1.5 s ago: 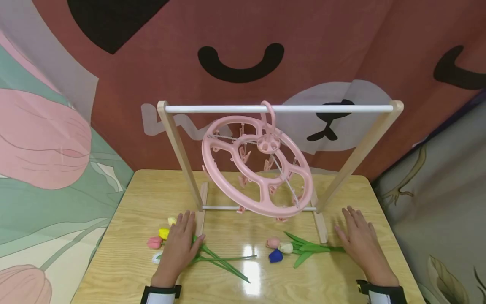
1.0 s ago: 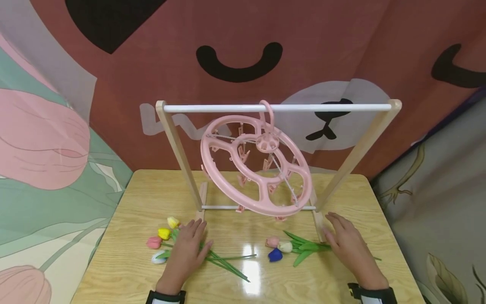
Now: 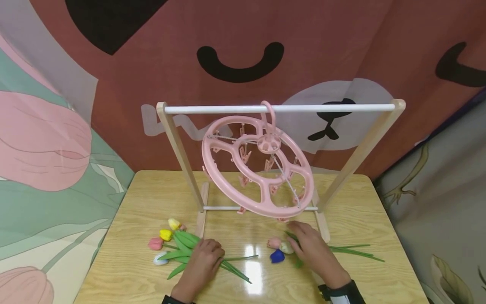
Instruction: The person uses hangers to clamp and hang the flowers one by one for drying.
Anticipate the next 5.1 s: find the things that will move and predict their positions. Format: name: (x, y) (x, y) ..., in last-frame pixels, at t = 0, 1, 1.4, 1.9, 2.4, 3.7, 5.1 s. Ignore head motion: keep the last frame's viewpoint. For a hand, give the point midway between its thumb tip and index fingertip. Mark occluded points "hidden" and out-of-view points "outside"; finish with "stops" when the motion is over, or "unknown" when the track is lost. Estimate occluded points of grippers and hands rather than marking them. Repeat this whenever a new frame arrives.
light blue and white tulip: (182, 258) (202, 244) (210, 236) (225, 234) (231, 231) (226, 217) (224, 203)
left hand: (225, 258) (216, 241) (215, 232) (217, 226) (222, 224) (235, 223) (240, 208)
right hand: (290, 233) (267, 239) (259, 240) (242, 250) (250, 240) (240, 209) (242, 204)

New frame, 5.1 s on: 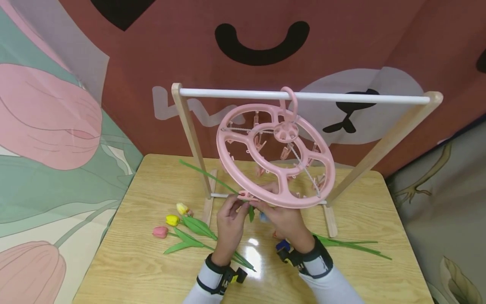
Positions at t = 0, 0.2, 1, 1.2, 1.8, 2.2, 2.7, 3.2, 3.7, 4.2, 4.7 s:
pale yellow and orange tulip: (205, 230) (205, 230) (205, 230) (205, 230) (205, 230) (205, 230) (205, 231) (207, 224) (214, 225) (235, 236) (245, 225)
left hand: (251, 199) (251, 199) (247, 203) (239, 208) (219, 234) (210, 236) (208, 233) (213, 229) (221, 229) (242, 233) (249, 230)
right hand: (253, 196) (253, 196) (260, 197) (265, 206) (261, 223) (259, 228) (250, 237) (251, 241) (263, 240) (261, 241) (259, 241)

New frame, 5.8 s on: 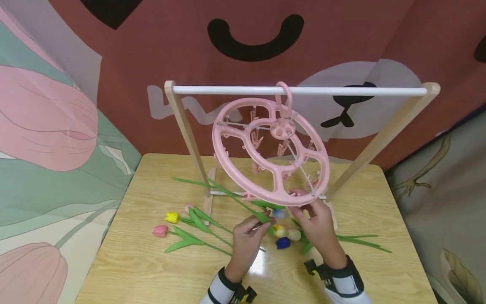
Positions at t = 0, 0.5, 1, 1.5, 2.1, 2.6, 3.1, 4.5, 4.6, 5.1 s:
pale yellow and orange tulip: (255, 214) (259, 211) (263, 207) (263, 205) (262, 205) (261, 205) (265, 207) (272, 204) stops
left hand: (273, 220) (276, 217) (281, 212) (282, 211) (282, 211) (281, 211) (266, 213) (206, 241) stops
right hand: (293, 200) (289, 203) (283, 200) (279, 201) (280, 201) (277, 202) (285, 204) (241, 237) (238, 239) (234, 242)

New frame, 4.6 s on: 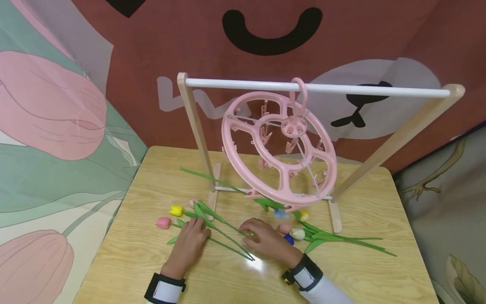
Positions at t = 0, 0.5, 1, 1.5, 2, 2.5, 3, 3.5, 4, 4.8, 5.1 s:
pink round clip hanger: (279, 147) (279, 147) (279, 147) (279, 147) (279, 147) (279, 147) (279, 147) (279, 147) (279, 146) (289, 149) (294, 148)
bright pink tulip: (197, 234) (200, 234) (209, 230) (217, 223) (224, 218) (230, 219) (246, 217) (249, 218) (256, 218) (254, 223) (257, 217)
left hand: (209, 236) (213, 237) (220, 231) (220, 224) (234, 226) (241, 220) (260, 221) (267, 226) (275, 229) (274, 231) (274, 225)
right hand: (242, 236) (238, 239) (251, 235) (261, 234) (253, 232) (258, 235) (274, 232) (322, 203) (315, 175) (312, 203) (309, 207)

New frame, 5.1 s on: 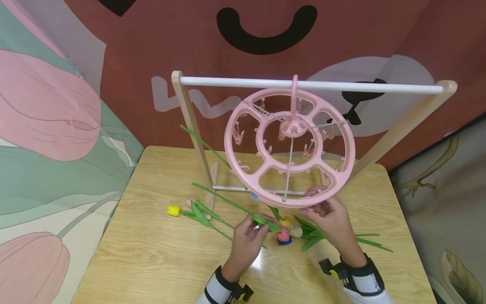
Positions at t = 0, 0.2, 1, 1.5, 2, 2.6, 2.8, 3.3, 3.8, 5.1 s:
pink round clip hanger: (290, 146) (288, 146) (284, 145) (284, 145) (283, 143) (281, 140) stops
bright pink tulip: (254, 215) (258, 213) (277, 213) (274, 213) (271, 212) (267, 205) stops
bright yellow tulip: (203, 220) (203, 220) (203, 220) (203, 220) (203, 220) (203, 220) (203, 220) (203, 220) (204, 227) (224, 230)
left hand: (272, 223) (275, 220) (287, 211) (288, 211) (282, 218) (239, 221) (222, 221) (204, 220) (203, 224) (235, 231)
right hand: (306, 205) (301, 206) (287, 202) (286, 201) (289, 202) (276, 227) (262, 232) (248, 240) (240, 250) (266, 236)

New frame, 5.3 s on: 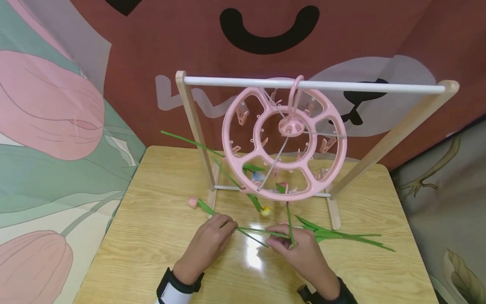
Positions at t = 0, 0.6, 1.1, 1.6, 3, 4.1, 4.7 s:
bright yellow tulip: (235, 228) (236, 228) (246, 225) (253, 220) (257, 225) (269, 217) (269, 213)
left hand: (238, 230) (238, 228) (244, 225) (263, 222) (271, 230) (281, 221) (285, 213)
right hand: (267, 238) (256, 238) (271, 238) (284, 236) (321, 180) (294, 208) (286, 207)

